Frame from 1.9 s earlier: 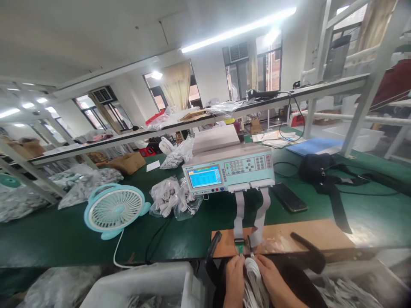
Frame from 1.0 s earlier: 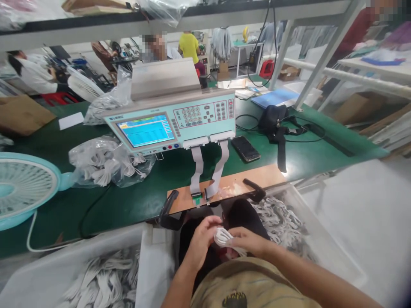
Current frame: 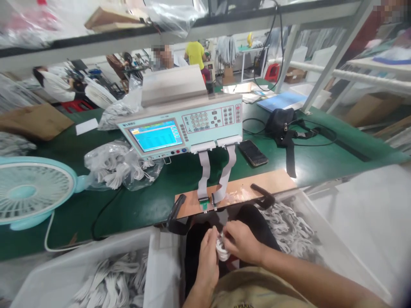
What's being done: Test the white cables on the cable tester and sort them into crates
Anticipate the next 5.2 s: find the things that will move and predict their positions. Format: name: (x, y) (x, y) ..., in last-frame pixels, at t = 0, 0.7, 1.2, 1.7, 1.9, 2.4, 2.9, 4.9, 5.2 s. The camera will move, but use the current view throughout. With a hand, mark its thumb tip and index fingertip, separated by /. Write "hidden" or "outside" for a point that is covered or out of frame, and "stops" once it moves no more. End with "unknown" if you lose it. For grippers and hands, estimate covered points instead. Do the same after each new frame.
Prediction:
coiled white cable: (222, 248) (221, 231) (216, 227) (217, 225) (217, 226) (216, 225) (216, 226) (214, 227) (217, 235)
coiled white cable: hidden hidden hidden hidden hidden hidden hidden (150, 256) (202, 227)
coiled white cable: hidden hidden hidden hidden hidden hidden hidden (143, 264) (196, 233)
left hand: (216, 227)/(218, 236) (214, 221)/(216, 224) (209, 218)/(212, 218) (205, 217)/(210, 224) (206, 216)/(210, 224) (206, 215)/(210, 224) (205, 216)/(211, 223) (163, 262)/(164, 243) (205, 234)/(206, 222)
right hand: (225, 238)/(225, 240) (217, 217)/(222, 221) (213, 213)/(217, 218) (212, 209)/(215, 214) (212, 210)/(214, 215) (211, 211)/(213, 215) (211, 211)/(212, 215) (209, 213)/(212, 217) (210, 219)/(217, 225)

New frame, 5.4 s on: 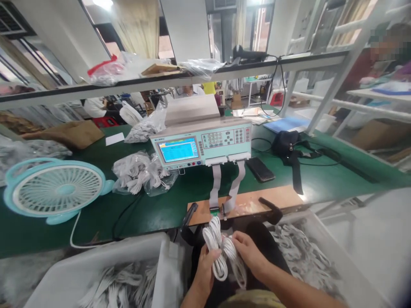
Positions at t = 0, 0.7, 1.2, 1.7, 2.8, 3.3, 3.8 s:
coiled white cable: (217, 244) (252, 250) (249, 257) (244, 289) (228, 236) stops
coiled white cable: (211, 248) (228, 261) (223, 270) (222, 275) (208, 236) stops
left hand: (219, 250)/(221, 239) (233, 266)/(234, 248) (240, 266)/(239, 266) (240, 275)/(236, 277) (221, 230)/(222, 234) (217, 226)/(217, 227) (217, 226)/(216, 226)
right hand: (232, 236)/(238, 245) (256, 235)/(255, 234) (254, 234)/(251, 236) (246, 276)/(241, 279) (225, 220)/(228, 229) stops

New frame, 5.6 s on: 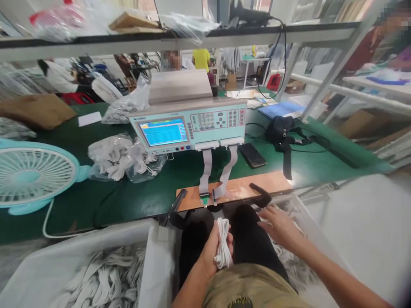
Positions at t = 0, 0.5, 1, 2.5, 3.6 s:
coiled white cable: (223, 243) (230, 254) (230, 263) (215, 221) (213, 221)
left hand: (218, 220)/(231, 228) (233, 242)/(232, 240) (236, 274)/(238, 251) (211, 213)/(214, 217) (207, 208)/(210, 213)
right hand: (258, 224)/(255, 221) (238, 254)/(237, 251) (237, 262)/(235, 267) (215, 207)/(218, 213) (214, 207)/(216, 213)

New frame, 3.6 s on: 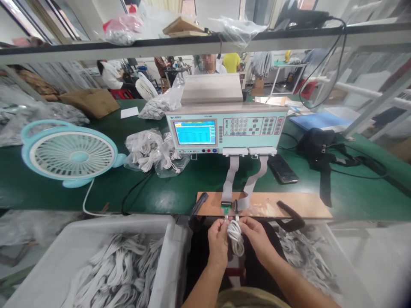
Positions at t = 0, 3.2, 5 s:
coiled white cable: (236, 237) (285, 271) hidden
coiled white cable: hidden (230, 247) (240, 240)
coiled white cable: hidden (242, 275) (225, 267)
left hand: (229, 221)/(231, 226) (242, 256)/(235, 244) (231, 239)/(232, 231)
right hand: (239, 221)/(239, 229) (282, 258)/(283, 261) (240, 223)/(242, 230)

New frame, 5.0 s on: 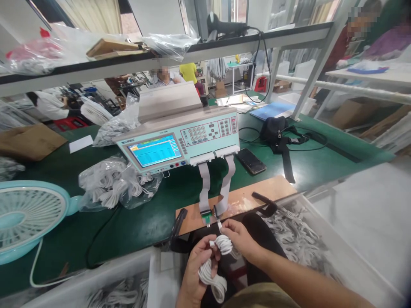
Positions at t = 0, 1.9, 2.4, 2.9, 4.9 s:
coiled white cable: (213, 280) hidden (215, 257) (238, 257) hidden

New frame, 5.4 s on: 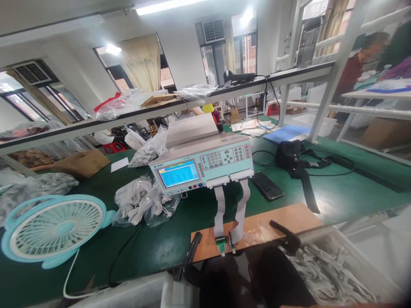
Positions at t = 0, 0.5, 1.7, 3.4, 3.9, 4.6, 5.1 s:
coiled white cable: hidden outside (240, 278) hidden (234, 273) (238, 277) (242, 304)
bunch of coiled white cables: hidden hidden hidden hidden hidden (217, 284) (221, 304)

